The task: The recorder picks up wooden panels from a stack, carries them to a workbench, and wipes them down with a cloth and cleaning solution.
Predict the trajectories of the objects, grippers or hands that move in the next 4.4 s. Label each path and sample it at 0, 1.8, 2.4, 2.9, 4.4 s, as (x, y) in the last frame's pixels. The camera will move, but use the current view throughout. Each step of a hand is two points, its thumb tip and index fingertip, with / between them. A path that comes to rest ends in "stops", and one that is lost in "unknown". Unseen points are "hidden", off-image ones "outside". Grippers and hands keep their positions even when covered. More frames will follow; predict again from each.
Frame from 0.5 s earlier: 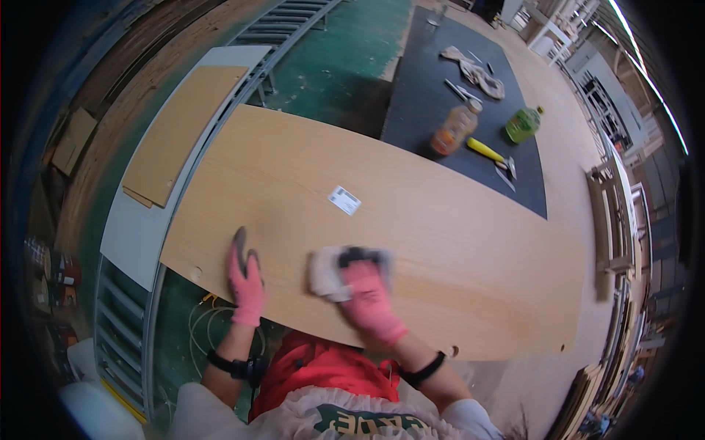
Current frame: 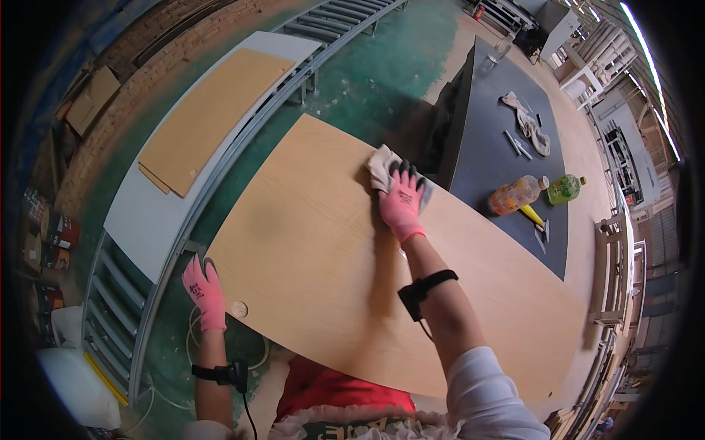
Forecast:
large light wooden panel: (369, 264) (369, 264) (369, 264) (369, 264) (550, 239)
off-white wiping cloth: (388, 170) (527, 374) (540, 384) (499, 403) (567, 346)
left hand: (206, 264)/(195, 255) (400, 331)/(414, 331) (416, 308)/(431, 306) (427, 291)/(441, 289) (484, 230)/(495, 228)
right hand: (376, 190)/(389, 168) (516, 379)/(530, 371) (533, 389)/(539, 387) (501, 410)/(491, 405) (572, 355)/(574, 346)

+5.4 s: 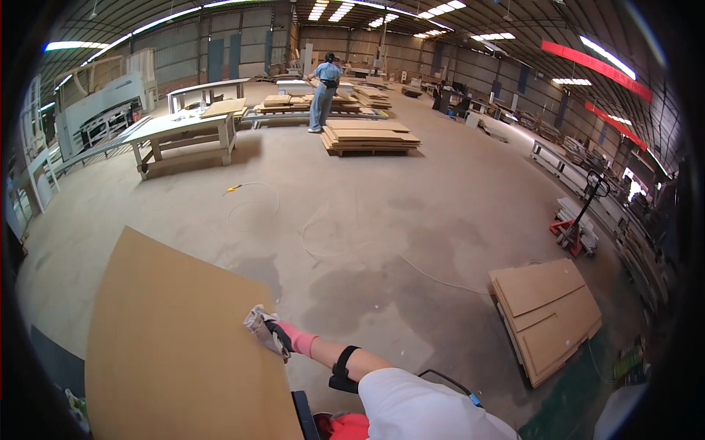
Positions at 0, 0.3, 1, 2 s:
large light wooden panel: (182, 368) (202, 371) outside outside
off-white wiping cloth: (264, 328) (276, 325) (309, 322) outside
left hand: (151, 431)/(143, 419) (135, 421)/(127, 408) unknown
right hand: (266, 323)/(264, 328) (276, 319)/(276, 323) (301, 317)/(295, 317) outside

